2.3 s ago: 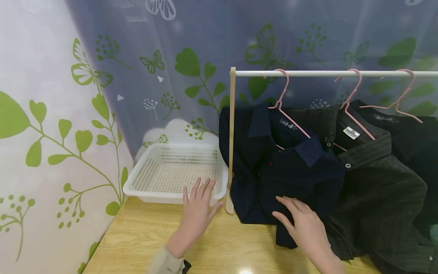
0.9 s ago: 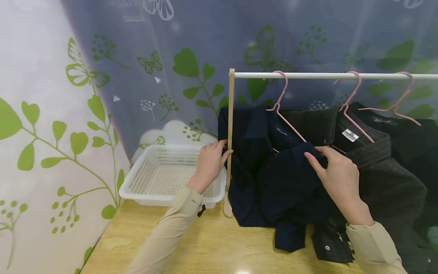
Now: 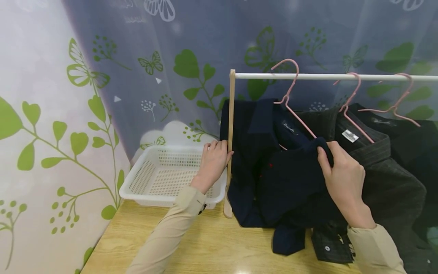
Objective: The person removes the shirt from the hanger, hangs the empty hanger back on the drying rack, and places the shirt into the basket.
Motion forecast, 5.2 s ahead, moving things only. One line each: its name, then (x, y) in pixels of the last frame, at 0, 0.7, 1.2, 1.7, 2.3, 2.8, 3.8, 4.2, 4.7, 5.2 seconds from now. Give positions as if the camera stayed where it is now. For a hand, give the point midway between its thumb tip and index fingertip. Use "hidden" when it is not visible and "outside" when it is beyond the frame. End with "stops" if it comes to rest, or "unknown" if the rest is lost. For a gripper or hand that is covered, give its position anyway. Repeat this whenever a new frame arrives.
navy blue shirt: (282, 174) (292, 185) (298, 197) (299, 203) (291, 209) (287, 209) (286, 212) (277, 214) (262, 218) (259, 217)
pink wire hanger: (287, 111) (313, 135) (322, 160) (325, 172) (305, 193) (298, 194) (288, 181) (274, 179) (261, 187) (257, 184)
left hand: (229, 148) (229, 148) (229, 148) (229, 147) (230, 147) (226, 163) (219, 192) (208, 193) (199, 205) (186, 208)
right hand: (318, 147) (345, 172) (356, 198) (359, 208) (344, 220) (337, 222) (331, 206) (320, 206) (310, 209) (304, 205)

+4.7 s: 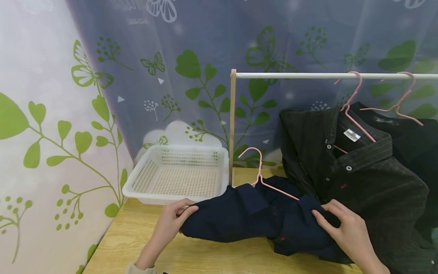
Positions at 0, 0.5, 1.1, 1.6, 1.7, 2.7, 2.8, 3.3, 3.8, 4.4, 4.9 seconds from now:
navy blue shirt: (264, 217) (260, 216) (259, 216) (259, 215) (260, 215) (246, 216) (243, 214) (246, 220) (243, 216) stops
pink wire hanger: (262, 186) (258, 183) (251, 186) (251, 184) (251, 184) (231, 187) (224, 183) (237, 192) (228, 184) (227, 183) (230, 179)
left hand: (200, 204) (188, 207) (195, 209) (200, 208) (200, 208) (205, 193) (200, 190) (209, 195) (201, 190) (200, 189) (204, 185)
right hand: (311, 209) (305, 205) (298, 204) (298, 202) (297, 202) (294, 198) (301, 196) (290, 188) (294, 195) (288, 197) (290, 190)

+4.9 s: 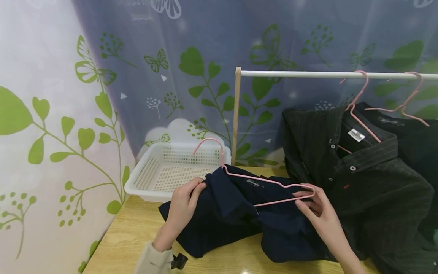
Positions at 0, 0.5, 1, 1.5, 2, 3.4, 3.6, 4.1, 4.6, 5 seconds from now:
navy blue shirt: (243, 213) (245, 219) (247, 219) (247, 219) (251, 219) (250, 223) stops
pink wire hanger: (233, 178) (244, 186) (245, 189) (257, 187) (290, 184) (319, 131) (310, 123) (297, 129) (297, 129) (292, 128)
left hand: (207, 184) (220, 187) (220, 188) (218, 189) (204, 185) (194, 186) (196, 187) (200, 189) (203, 189) (203, 188)
right hand: (292, 190) (274, 192) (272, 194) (287, 192) (321, 190) (344, 141) (333, 132) (318, 137) (320, 137) (321, 138)

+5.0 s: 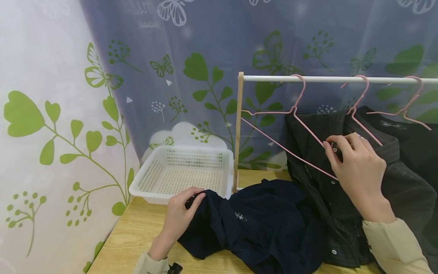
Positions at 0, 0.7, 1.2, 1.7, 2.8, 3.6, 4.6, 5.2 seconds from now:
navy blue shirt: (253, 226) (257, 226) (254, 226) (254, 225) (253, 226) (248, 228) (250, 233) (253, 239)
left hand: (206, 190) (216, 193) (235, 213) (244, 228) (224, 221) (228, 212) (243, 233) (245, 228)
right hand: (323, 141) (278, 189) (271, 213) (257, 228) (274, 216) (264, 228) (253, 226) (253, 229)

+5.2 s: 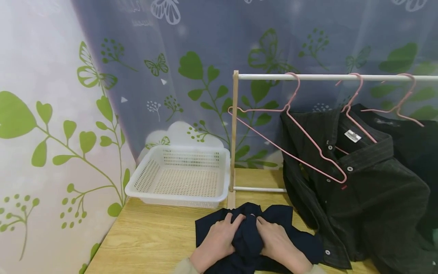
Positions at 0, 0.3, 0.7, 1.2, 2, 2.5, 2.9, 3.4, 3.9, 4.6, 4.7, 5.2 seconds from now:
navy blue shirt: (250, 237) (257, 235) (266, 222) (251, 198) (166, 150) (182, 163) (182, 174) stops
left hand: (242, 226) (249, 221) (256, 208) (240, 185) (183, 141) (189, 157) (185, 171) (183, 172) (198, 175) (221, 188) (223, 185) (229, 166)
right hand: (250, 228) (258, 226) (268, 212) (253, 181) (194, 140) (198, 162) (197, 178) (197, 186) (229, 183) (268, 198) (275, 196) (342, 171)

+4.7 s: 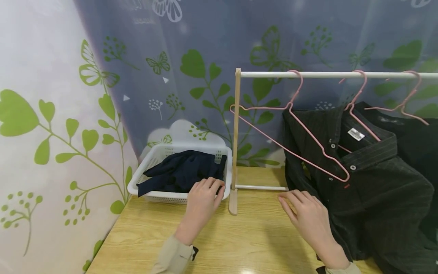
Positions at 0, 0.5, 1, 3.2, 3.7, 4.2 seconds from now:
dark gray striped shirt: (362, 187) (362, 187) (362, 187) (349, 219) (349, 222) (334, 217)
pink wire hanger: (351, 119) (351, 119) (351, 119) (357, 189) (361, 198) (332, 192)
left hand: (225, 183) (230, 164) (234, 155) stops
right hand: (277, 195) (345, 169) (390, 144) (391, 222) (395, 236) (369, 225)

